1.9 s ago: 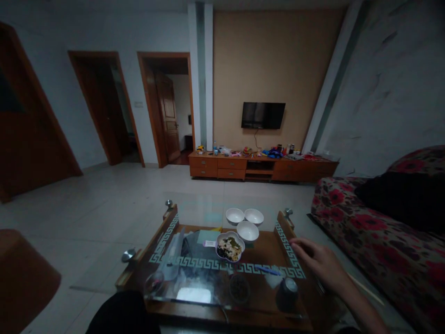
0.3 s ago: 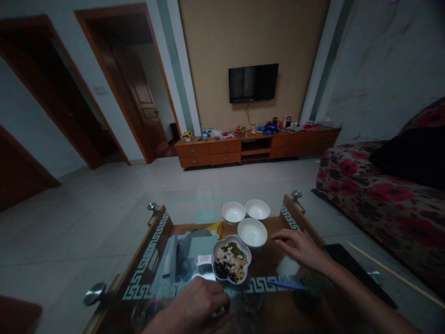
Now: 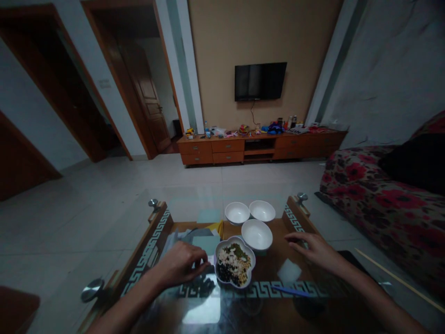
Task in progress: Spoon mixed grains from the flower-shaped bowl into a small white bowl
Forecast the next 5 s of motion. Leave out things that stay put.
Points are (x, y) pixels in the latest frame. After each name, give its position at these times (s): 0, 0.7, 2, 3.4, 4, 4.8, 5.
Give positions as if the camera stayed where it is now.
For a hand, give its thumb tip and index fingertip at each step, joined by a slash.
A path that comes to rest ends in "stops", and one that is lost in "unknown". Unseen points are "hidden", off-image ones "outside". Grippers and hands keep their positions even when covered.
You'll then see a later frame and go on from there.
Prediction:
small blue spoon: (292, 291) (289, 299) (257, 261) (266, 227) (247, 258) stops
left hand: (205, 265)/(202, 267) (188, 257)/(184, 258) (197, 261)/(186, 261) stops
right hand: (289, 243)/(282, 240) (301, 298)/(295, 301) (262, 263)/(256, 263) (274, 229)/(268, 228) (252, 260)/(246, 259) stops

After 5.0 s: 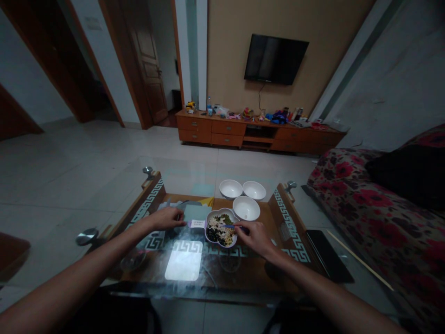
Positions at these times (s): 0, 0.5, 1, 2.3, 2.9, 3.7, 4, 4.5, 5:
small blue spoon: (233, 226) (232, 225) (230, 226) (248, 216) (225, 227) (226, 220) (236, 221) (239, 226) (240, 225)
left hand: (187, 223)/(177, 224) (187, 224)/(177, 224) (187, 224)/(178, 224) (187, 225)/(182, 222) (200, 230)/(203, 225) (200, 231)/(201, 225) (194, 238)/(192, 223) (181, 228)/(180, 228) (196, 215)/(201, 206)
right hand: (236, 228)/(231, 226) (237, 228)/(230, 226) (233, 228)/(227, 227) (245, 214)/(243, 216) (227, 228)/(224, 228) (227, 222)/(224, 222) (235, 221)/(236, 223) (241, 227)/(238, 228) (241, 225)/(239, 226)

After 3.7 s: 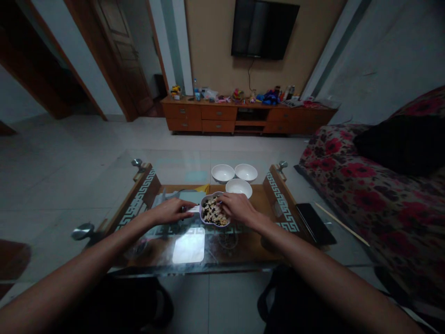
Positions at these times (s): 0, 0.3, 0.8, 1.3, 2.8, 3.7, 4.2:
small blue spoon: (220, 203) (230, 203) (233, 207) (234, 206) (235, 202) stops
left hand: (195, 215)/(197, 210) (190, 223)/(187, 209) (177, 215)/(176, 215) (191, 201)/(195, 193) (201, 196)/(200, 196) (157, 213)/(150, 215) (161, 215)/(149, 215)
right hand: (221, 205)/(218, 205) (229, 203)/(229, 205) (234, 208)/(231, 209) (234, 206)/(232, 208) (233, 207)/(231, 209) (234, 203)/(233, 203) (233, 203)/(232, 203)

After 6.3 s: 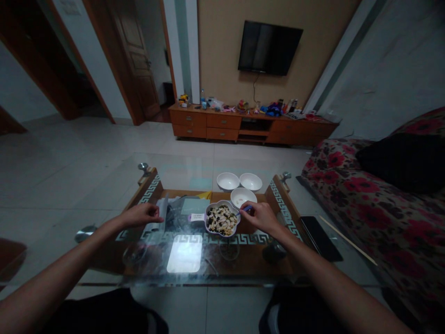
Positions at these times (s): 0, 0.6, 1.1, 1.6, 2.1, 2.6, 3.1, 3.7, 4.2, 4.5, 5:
small blue spoon: (245, 210) (242, 212) (255, 196) (258, 194) (257, 194) (260, 200) (246, 205) (240, 212) (239, 213) (243, 208) (262, 194)
right hand: (240, 211)/(240, 212) (239, 214)/(238, 214) (253, 195)/(253, 196) (257, 193)/(256, 193) (256, 194)/(254, 193) (263, 202)/(261, 201) (246, 207)/(243, 207) (240, 215)/(239, 216) (239, 215)/(237, 217) (242, 207)/(239, 208) (258, 195)/(255, 194)

